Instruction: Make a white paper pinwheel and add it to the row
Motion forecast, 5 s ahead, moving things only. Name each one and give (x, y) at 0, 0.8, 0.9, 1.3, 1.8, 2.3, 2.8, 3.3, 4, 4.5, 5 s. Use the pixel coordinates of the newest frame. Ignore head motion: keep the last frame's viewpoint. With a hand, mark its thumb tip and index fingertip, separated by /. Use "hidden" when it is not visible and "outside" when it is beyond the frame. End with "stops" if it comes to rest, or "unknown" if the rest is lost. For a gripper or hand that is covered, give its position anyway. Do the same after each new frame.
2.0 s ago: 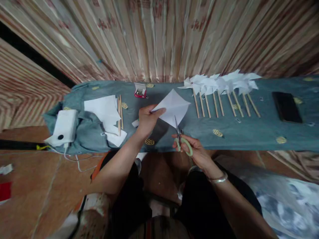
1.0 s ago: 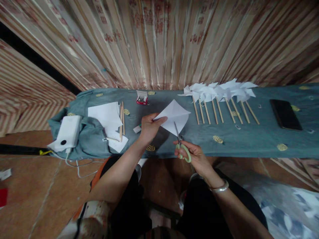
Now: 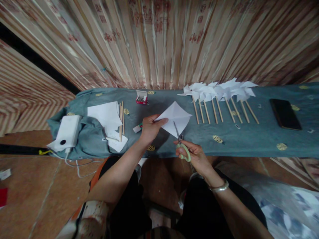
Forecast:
creased white paper square: (175, 118) (175, 118) (175, 118) (168, 114) (179, 139) (187, 126) (180, 125) (170, 115) (173, 118) stops
green-handled scissors: (180, 143) (180, 142) (180, 142) (181, 149) (205, 133) (202, 130) (197, 130) (183, 149) stops
left hand: (168, 120)/(167, 118) (168, 120)/(167, 118) (168, 119)/(167, 118) (164, 116)/(161, 115) (175, 137)/(175, 126) (188, 136)/(186, 130) (182, 131)/(178, 129) (171, 120)/(168, 118) (175, 122)/(171, 121) stops
right hand: (177, 149)/(173, 145) (177, 148)/(173, 145) (177, 148)/(174, 145) (181, 158)/(176, 153) (194, 145)/(197, 132) (189, 135)/(195, 128) (185, 137)/(188, 129) (181, 160)/(177, 154) (180, 158)/(177, 154) stops

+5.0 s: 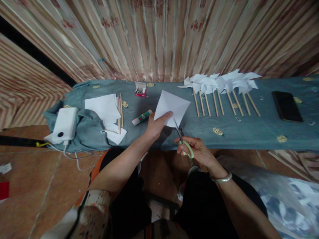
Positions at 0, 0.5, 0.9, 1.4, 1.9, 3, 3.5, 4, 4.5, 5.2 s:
creased white paper square: (171, 109) (170, 109) (173, 111) (174, 112) (174, 113) (170, 109) (182, 127) (189, 113) (176, 105) (176, 105)
green-handled scissors: (181, 139) (182, 139) (183, 138) (183, 138) (183, 138) (183, 142) (213, 121) (214, 120) (199, 123) (184, 137)
left hand: (174, 113)/(170, 113) (172, 114)/(170, 113) (173, 118)/(172, 116) (174, 120)/(173, 116) (175, 121)/(174, 117) (171, 116)/(169, 113) (178, 133)/(174, 132) (185, 121)/(183, 121) (172, 108)/(169, 109) (172, 107)/(170, 110)
right hand: (177, 148)/(176, 145) (177, 148)/(176, 145) (179, 146)/(177, 144) (179, 146)/(177, 144) (178, 146)/(177, 144) (182, 151)/(179, 148) (200, 129)/(201, 122) (200, 121)/(203, 120) (192, 125)/(188, 124) (182, 143)/(176, 142)

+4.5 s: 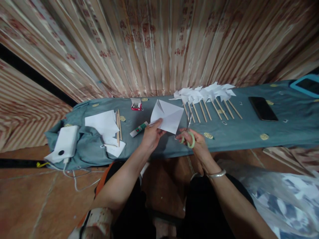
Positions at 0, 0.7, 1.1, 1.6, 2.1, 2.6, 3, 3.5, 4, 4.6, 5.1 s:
creased white paper square: (167, 116) (167, 116) (167, 117) (166, 116) (167, 118) (168, 119) (169, 120) (169, 120) (166, 118) (172, 138) (175, 122)
green-handled scissors: (188, 130) (177, 144) (177, 144) (177, 143) (177, 143) (178, 142) (178, 143) (178, 143) (177, 146) (194, 135) (195, 124)
left hand: (164, 119)/(162, 120) (164, 119)/(163, 121) (165, 120)/(163, 121) (163, 120)/(161, 121) (165, 121)/(164, 123) (166, 122)/(165, 123) (167, 122)/(165, 124) (166, 122)/(165, 125) (164, 121)/(162, 122) (170, 137)/(168, 136) (177, 130)/(173, 129)
right hand: (182, 132)/(180, 132) (175, 149)/(171, 149) (175, 149)/(172, 149) (173, 150)/(172, 150) (173, 149)/(172, 149) (173, 151)/(172, 148) (174, 150)/(173, 149) (173, 149)/(172, 148) (172, 154)/(171, 151) (184, 142)/(187, 136) (182, 128)/(187, 125)

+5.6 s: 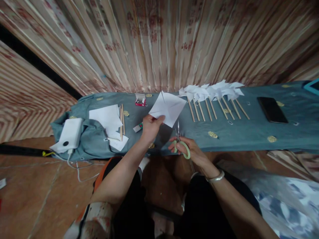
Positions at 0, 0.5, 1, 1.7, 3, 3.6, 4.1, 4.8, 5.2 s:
creased white paper square: (167, 108) (173, 111) (173, 112) (172, 111) (176, 115) (176, 115) (175, 116) (164, 115) (172, 128)
green-handled scissors: (179, 140) (181, 140) (181, 140) (180, 140) (181, 138) (181, 139) (181, 138) (186, 148) (198, 131)
left hand: (165, 117)/(163, 117) (170, 119)/(169, 122) (170, 120)/(170, 123) (170, 120)/(168, 122) (173, 124)/(171, 125) (173, 123)/(171, 125) (174, 123)/(171, 125) (164, 120)/(161, 116) (170, 133)/(169, 131)
right hand: (174, 144)/(170, 142) (178, 143)/(172, 144) (178, 143)/(173, 144) (174, 145)/(174, 145) (175, 143)/(175, 143) (174, 143)/(175, 143) (173, 143)/(176, 144) (180, 155)/(183, 150) (197, 137)/(203, 132)

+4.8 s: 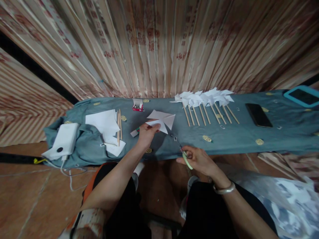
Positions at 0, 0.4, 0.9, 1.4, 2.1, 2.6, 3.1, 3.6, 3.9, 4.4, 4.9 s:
creased white paper square: (161, 121) (169, 133) stops
green-handled scissors: (182, 153) (193, 136) (188, 132) (188, 133) (191, 133) stops
green and white glue stick: (138, 131) (138, 131) (138, 131) (141, 129) (159, 134) (159, 140) (161, 145) (158, 143) (160, 146) (161, 146) (163, 153)
white glue stick cap: (134, 134) (134, 134) (134, 134) (135, 133) (151, 137) (150, 136) (142, 131) (146, 141) (148, 145) (151, 147) (152, 150)
left hand: (161, 125)/(159, 122) (167, 138)/(166, 136) (160, 138)/(159, 130) (141, 134)/(140, 126) (158, 139)/(158, 132) (158, 144)/(156, 132) (149, 137)/(149, 127) (161, 149)/(159, 139) (163, 150)/(163, 142) (164, 151)/(166, 143) (164, 158)/(169, 151)
right hand: (177, 159)/(179, 154) (193, 141)/(198, 136) (189, 136)/(192, 134) (189, 132)/(193, 130) (170, 129)/(170, 124) (164, 145)/(162, 138) (164, 152)/(160, 145) (162, 151)/(160, 140) (162, 152)/(160, 140) (165, 147)/(161, 137) (166, 151)/(160, 144)

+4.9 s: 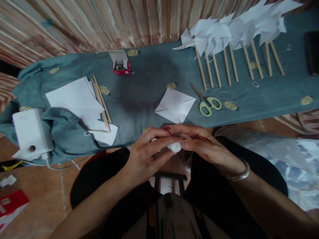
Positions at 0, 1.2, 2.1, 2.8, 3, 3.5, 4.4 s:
green and white glue stick: (174, 146) (174, 149) (167, 145) (173, 129) (172, 128) (169, 127) (203, 114)
white glue stick cap: (155, 141) hidden hidden (162, 130) (161, 128) (159, 127) (172, 120)
left hand: (176, 151)/(182, 141) (177, 153)/(184, 145) (173, 149)/(176, 141) (175, 133)/(176, 127) (172, 131)/(175, 127) (171, 131)/(174, 127) (190, 121)/(188, 109)
right hand: (178, 143)/(167, 132) (173, 148)/(164, 140) (174, 142)/(169, 133) (175, 105)/(176, 107) (175, 105)/(177, 109) (183, 106)/(182, 112) (211, 116)/(204, 110)

